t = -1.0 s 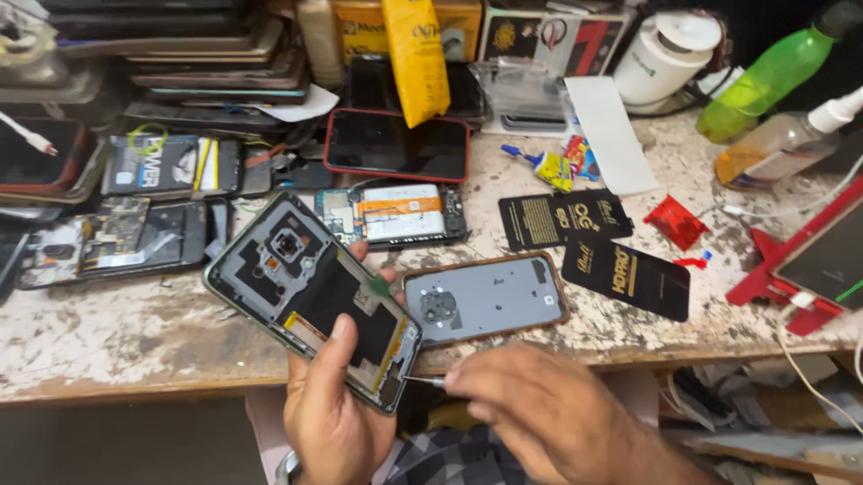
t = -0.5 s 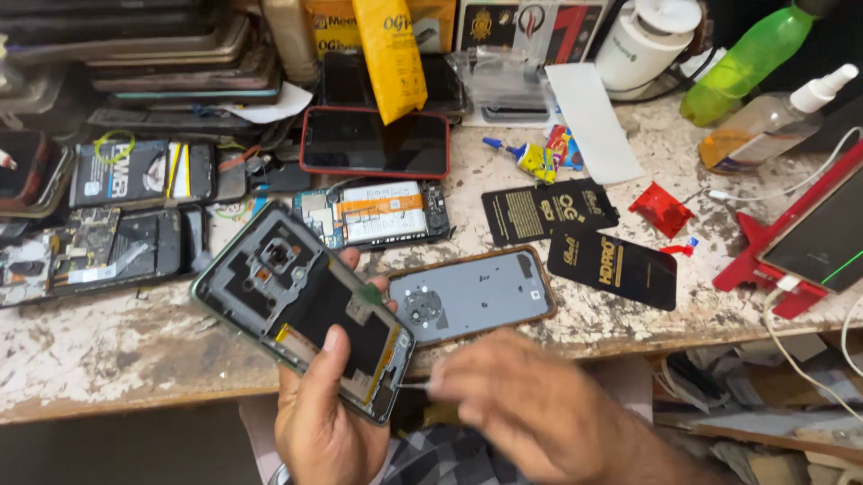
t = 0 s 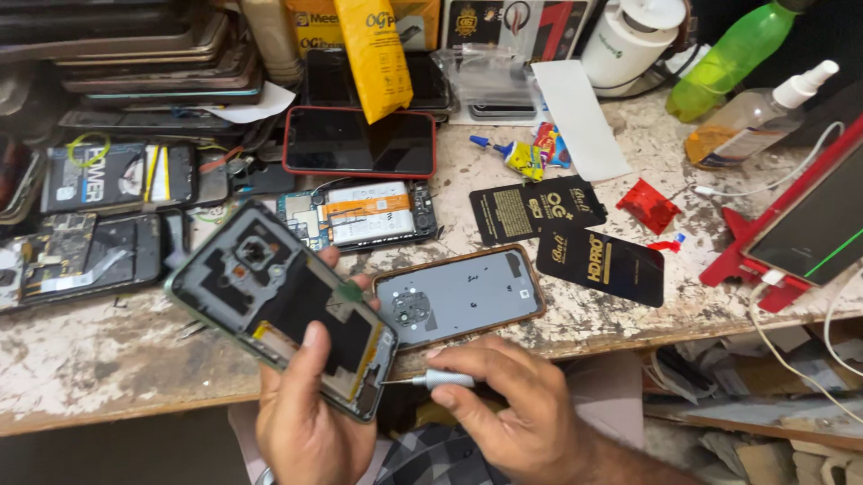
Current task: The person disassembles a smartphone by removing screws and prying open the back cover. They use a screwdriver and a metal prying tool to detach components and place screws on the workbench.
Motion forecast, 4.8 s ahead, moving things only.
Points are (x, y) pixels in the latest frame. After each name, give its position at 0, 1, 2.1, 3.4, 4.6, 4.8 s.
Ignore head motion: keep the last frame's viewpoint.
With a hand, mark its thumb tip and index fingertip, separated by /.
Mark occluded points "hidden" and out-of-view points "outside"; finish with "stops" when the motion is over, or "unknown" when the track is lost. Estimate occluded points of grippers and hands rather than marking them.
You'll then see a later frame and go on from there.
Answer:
opened smartphone with exposed battery and green tab: (283, 310) (348, 319) (385, 337) (298, 307) (306, 302) (296, 301)
silver precision screwdriver: (445, 380) (544, 273) (460, 346) (449, 356) (436, 347) (428, 347)
left hand: (312, 329)/(297, 265) (363, 322)/(268, 253) (394, 335)/(407, 327) (336, 340)/(290, 257) (350, 338)/(298, 253) (341, 334)/(283, 249)
right hand: (440, 395)/(440, 359) (536, 279)/(550, 262) (460, 361)/(489, 351) (459, 381)/(463, 366) (468, 376)/(443, 337) (468, 375)/(445, 345)

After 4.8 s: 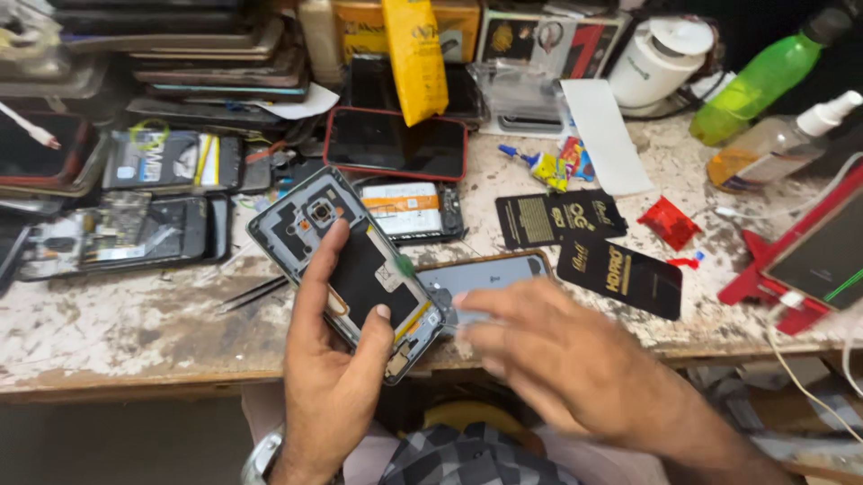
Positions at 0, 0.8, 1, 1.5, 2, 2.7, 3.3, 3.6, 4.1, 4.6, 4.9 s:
opened smartphone with exposed battery and green tab: (348, 273) (350, 272) (347, 271) (383, 286) (376, 298) (374, 304) stops
silver precision screwdriver: (467, 327) (476, 326) (477, 325) (596, 276) (611, 276) (562, 258) (544, 254) (557, 248) (564, 253) (552, 261) (578, 244)
left hand: (386, 308)/(341, 225) (386, 306)/(340, 224) (387, 307)/(339, 223) (399, 314)/(364, 235) (387, 312)/(361, 253) stops
right hand: (502, 357)/(484, 326) (483, 340)/(478, 301) (485, 342)/(478, 306) (583, 289)/(600, 252) (587, 306)/(549, 285) (565, 304)/(529, 276) (552, 291)/(503, 269) (555, 286)/(512, 264) (569, 296)/(518, 276) (570, 305)/(517, 284) (574, 280)/(543, 255)

